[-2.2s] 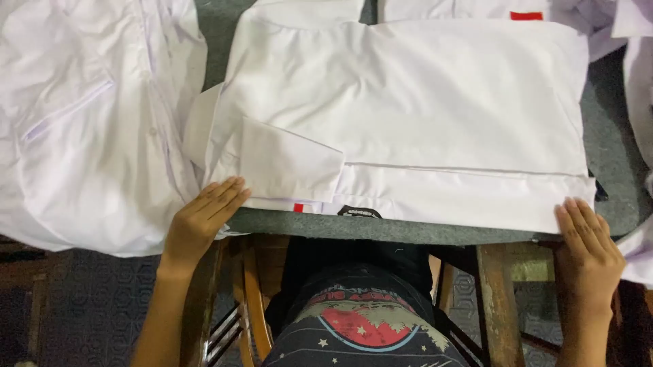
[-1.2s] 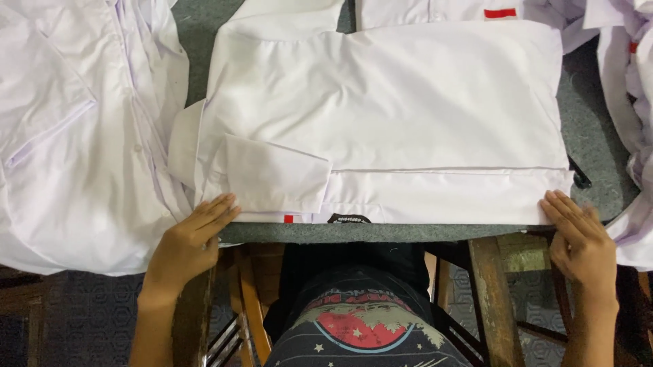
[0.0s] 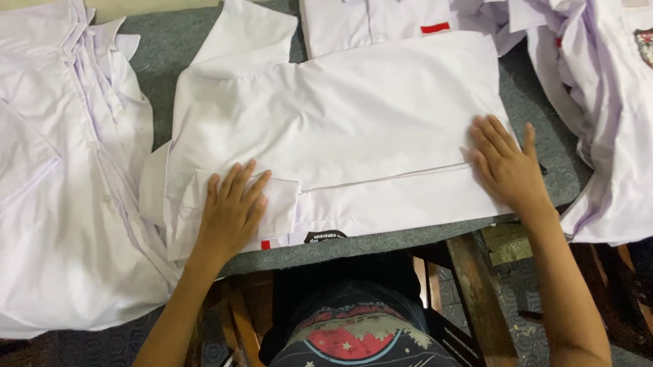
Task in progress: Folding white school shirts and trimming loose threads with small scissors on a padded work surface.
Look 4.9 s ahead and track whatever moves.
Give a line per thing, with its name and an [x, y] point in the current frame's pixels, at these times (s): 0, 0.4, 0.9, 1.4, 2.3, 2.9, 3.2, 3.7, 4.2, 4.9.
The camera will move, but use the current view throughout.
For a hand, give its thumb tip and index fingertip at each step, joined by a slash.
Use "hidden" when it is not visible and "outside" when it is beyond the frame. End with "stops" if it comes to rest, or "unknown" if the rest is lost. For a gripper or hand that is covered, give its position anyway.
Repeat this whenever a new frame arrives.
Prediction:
white school shirt: [337, 143] [337, 143] [337, 147] [349, 162] [334, 171] [333, 175] [340, 176] [340, 170] [339, 171] [350, 170]
left hand: [262, 200]/[268, 173] [278, 100]/[290, 71] [300, 73]/[281, 62] [304, 142]/[310, 124] [213, 123]/[202, 102] [155, 151]/[171, 153] [196, 139]/[195, 153] [194, 133]/[186, 125] [197, 139]/[188, 124] [187, 128]/[193, 133]
right hand: [474, 156]/[472, 125] [406, 76]/[398, 36] [433, 59]/[445, 41] [519, 89]/[501, 87] [322, 131]/[326, 112] [302, 242]/[301, 231] [352, 170]/[348, 165] [396, 110]/[408, 100] [510, 82]/[517, 74] [499, 72]/[513, 101]

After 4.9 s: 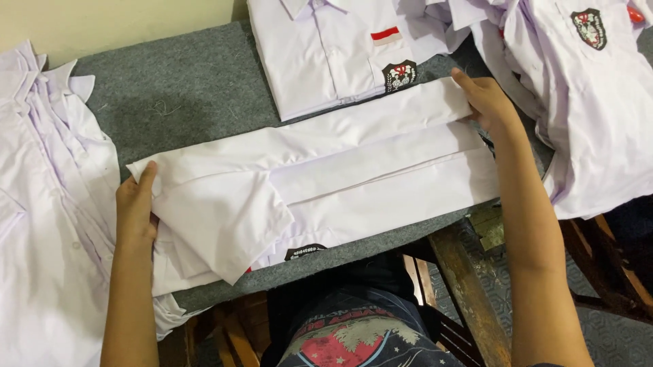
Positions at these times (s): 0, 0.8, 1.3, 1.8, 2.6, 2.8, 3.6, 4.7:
white school shirt: [321, 181] [318, 183] [314, 185] [314, 185] [314, 185] [314, 185] [304, 190] [305, 187]
left hand: [153, 162]/[161, 166] [167, 172]/[156, 165] [164, 175]/[108, 159] [259, 168]/[242, 134] [248, 160]/[244, 136] [203, 154]/[190, 141] [135, 172]/[141, 162] [135, 168]/[146, 155]
right hand: [453, 68]/[470, 93] [449, 97]/[461, 83] [443, 91]/[445, 69] [280, 167]/[267, 140] [419, 113]/[408, 94] [438, 93]/[436, 82] [411, 90]/[408, 87] [388, 128]/[388, 113]

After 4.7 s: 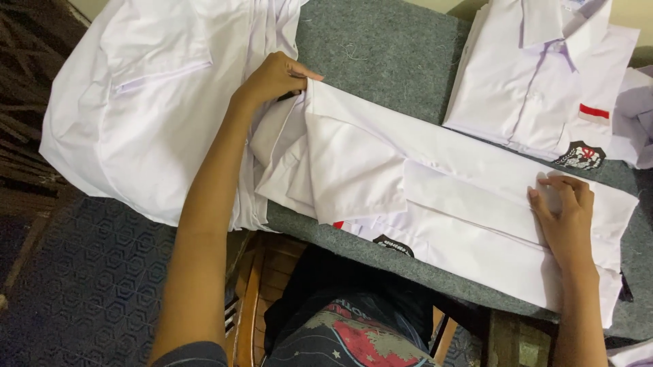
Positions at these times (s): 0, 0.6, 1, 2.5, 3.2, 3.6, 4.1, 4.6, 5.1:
white school shirt: [423, 192] [424, 194] [430, 194] [430, 194] [430, 194] [430, 194] [437, 197] stops
left hand: [309, 84]/[322, 79] [319, 81]/[313, 88] [343, 83]/[343, 76] [385, 172]/[395, 142] [387, 171]/[407, 137] [374, 148]/[381, 144] [335, 140]/[349, 129] [324, 113]/[335, 120] [332, 111]/[330, 103]
right hand: [533, 193]/[542, 181] [537, 193]/[547, 179] [574, 204]/[574, 187] [377, 153]/[385, 123] [569, 201]/[571, 177] [572, 201]/[569, 188] [401, 188]/[380, 175] [414, 120]/[409, 137] [407, 139]/[407, 138]

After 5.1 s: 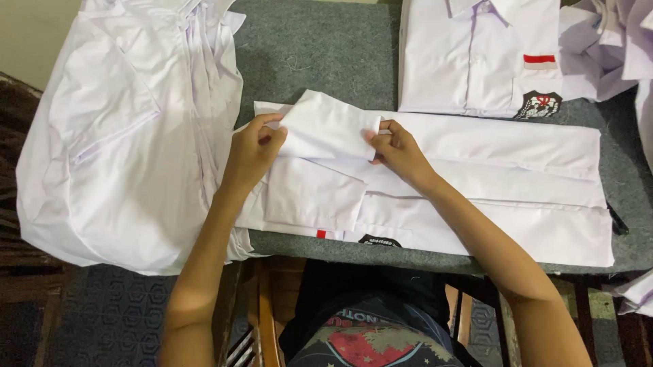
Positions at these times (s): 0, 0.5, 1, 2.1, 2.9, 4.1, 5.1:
left hand: [286, 129]/[283, 121] [284, 148]/[274, 137] [320, 149]/[314, 115] [320, 153]/[309, 117] [323, 153]/[311, 115] [352, 217]/[355, 182] [333, 166]/[325, 134]
right hand: [368, 135]/[370, 133] [365, 145]/[373, 125] [320, 147]/[320, 124] [340, 157]/[334, 130] [543, 157]/[548, 133] [448, 214]/[443, 184] [404, 180]/[402, 147]

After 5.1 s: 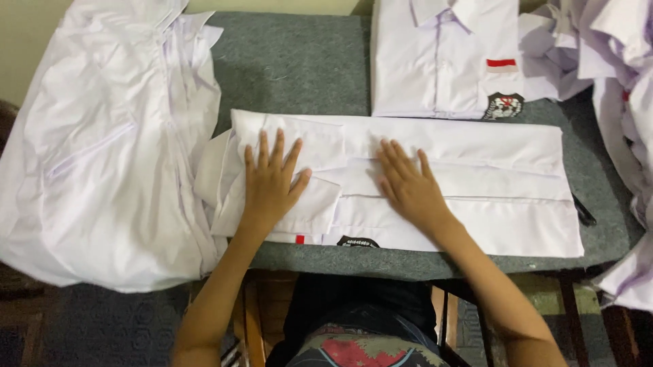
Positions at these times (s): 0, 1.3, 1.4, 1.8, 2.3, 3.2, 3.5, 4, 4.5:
white school shirt: [388, 183] [388, 183] [388, 183] [388, 183] [388, 183] [388, 183] [389, 173] [400, 173] [370, 169]
left hand: [309, 171]/[300, 140] [280, 175]/[271, 143] [278, 172]/[271, 142] [281, 145]/[256, 120] [410, 185]/[424, 152] [503, 147]/[546, 122] [493, 149]/[526, 125] [543, 137]/[578, 124] [463, 115]/[491, 129]
right hand: [378, 182]/[375, 151] [473, 167]/[475, 144] [472, 166]/[475, 144] [473, 166]/[475, 144] [439, 176]/[444, 148] [547, 242]/[605, 235] [528, 247]/[592, 246] [552, 251]/[569, 249] [488, 247]/[483, 228]

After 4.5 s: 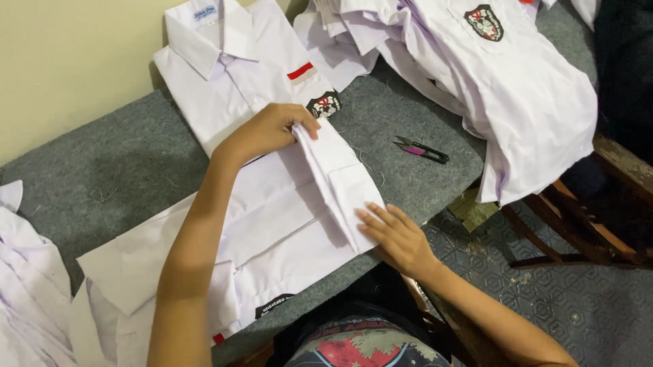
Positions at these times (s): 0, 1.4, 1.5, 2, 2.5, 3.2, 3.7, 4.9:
white school shirt: [243, 229] [235, 245] stops
left hand: [287, 138]/[315, 139] [307, 150]/[309, 150] [322, 144]/[334, 144] [337, 143]/[327, 137] [326, 140]/[326, 129] [290, 183]/[295, 168] [309, 199]/[289, 161] [315, 207]/[288, 160]
right hand: [371, 239]/[359, 226] [355, 255]/[338, 241] [366, 229]/[360, 223] [341, 172]/[347, 171] [350, 155]/[352, 148] [387, 112]/[391, 113] [305, 188]/[296, 163] [341, 220]/[340, 208]

